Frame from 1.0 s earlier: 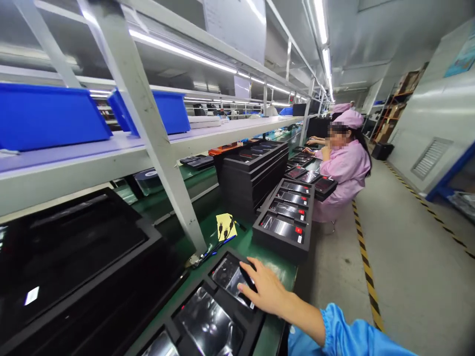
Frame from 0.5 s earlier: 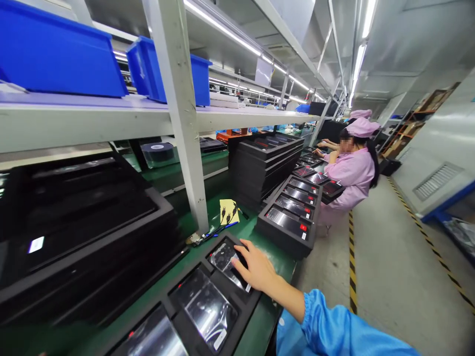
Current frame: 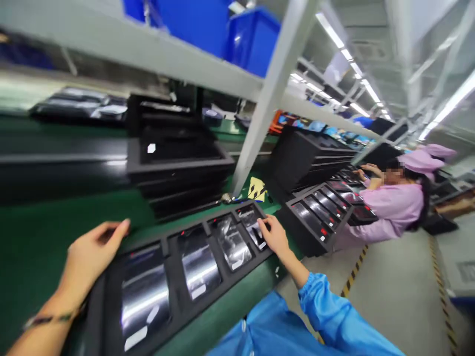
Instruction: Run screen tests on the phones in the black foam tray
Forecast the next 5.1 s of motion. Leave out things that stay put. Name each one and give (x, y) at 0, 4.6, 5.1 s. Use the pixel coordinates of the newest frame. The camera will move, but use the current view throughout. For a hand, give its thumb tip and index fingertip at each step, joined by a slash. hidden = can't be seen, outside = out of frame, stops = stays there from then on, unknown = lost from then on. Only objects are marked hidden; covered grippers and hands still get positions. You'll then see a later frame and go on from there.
black smartphone: (145, 297) (145, 297) (150, 285)
left hand: (134, 218)/(133, 230) (172, 262)/(170, 232) (162, 289)/(130, 283)

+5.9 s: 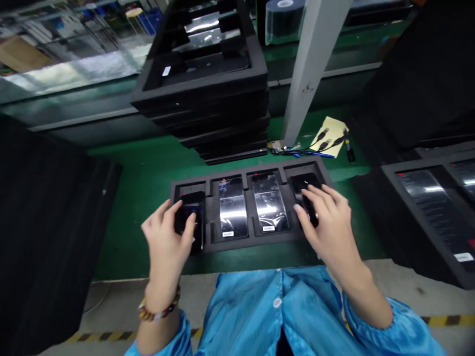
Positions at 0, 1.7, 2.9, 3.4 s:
black smartphone: (232, 207) (228, 207) (228, 219) (228, 219)
black smartphone: (310, 198) (314, 201) (312, 208) (313, 211)
left hand: (198, 215)/(190, 203) (244, 201)/(236, 188) (204, 216)/(194, 201) (208, 265)/(212, 238)
right hand: (297, 208)/(299, 191) (260, 222)/(269, 201) (301, 214)/(321, 189) (325, 266)/(308, 235)

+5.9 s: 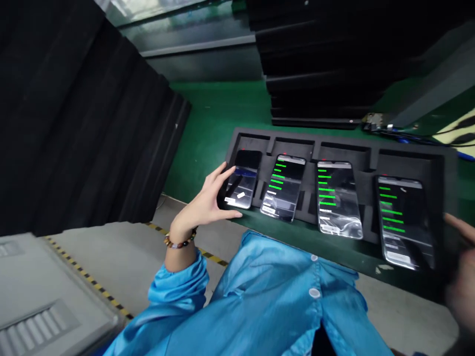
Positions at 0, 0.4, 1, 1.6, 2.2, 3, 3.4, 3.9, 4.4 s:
black smartphone: (243, 179) (249, 161) (253, 154) stops
left hand: (241, 213)/(234, 166) (244, 179)/(234, 151) (275, 183)/(288, 173) (328, 189)/(342, 177) (285, 175)/(297, 170) (272, 178)/(285, 173) (284, 175)/(295, 167) (353, 191)/(365, 185) (376, 219)/(410, 225)

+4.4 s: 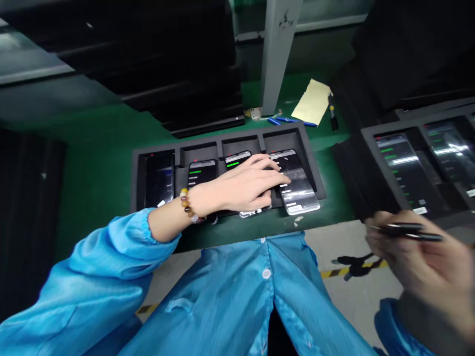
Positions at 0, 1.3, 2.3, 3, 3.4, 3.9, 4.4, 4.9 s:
black smartphone: (245, 178) (245, 178) (245, 178) (245, 178) (249, 184) (251, 187) stops
short black USB adapter cable: hidden (318, 224) (310, 230) (312, 224) stops
short black USB adapter cable: hidden (327, 230) (315, 236) (290, 261) (271, 242) (264, 237) (268, 233) (271, 228)
short black USB adapter cable: hidden (327, 230) (316, 236) (298, 275) (280, 255) (272, 245) (276, 242) (277, 235)
left hand: (269, 192)/(290, 185) (285, 153)/(286, 146) (290, 158)/(288, 149) (247, 180)/(249, 152) (248, 177)/(250, 150) (247, 171)/(254, 151) (251, 199)/(259, 159) (254, 191)/(259, 159)

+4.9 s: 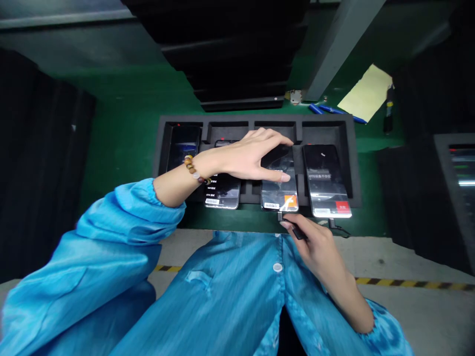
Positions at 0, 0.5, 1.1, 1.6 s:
short black USB adapter cable: (298, 233) (297, 254) (228, 226) (227, 218)
left hand: (287, 181)/(295, 148) (254, 157)/(261, 128) (223, 176)/(232, 139) (222, 186)/(234, 143)
right hand: (289, 227)/(281, 218) (298, 275)/(280, 262) (224, 234)/(231, 235) (224, 225)/(232, 227)

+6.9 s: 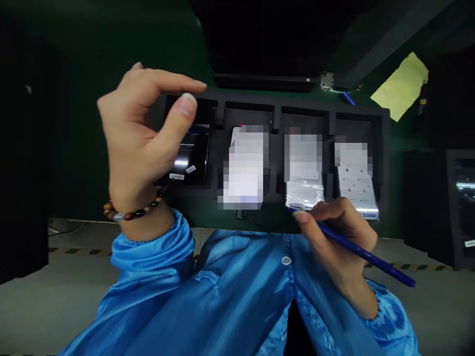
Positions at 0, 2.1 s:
blue pen: (353, 247) (411, 239)
right hand: (293, 214)/(312, 227) (385, 229)/(390, 207)

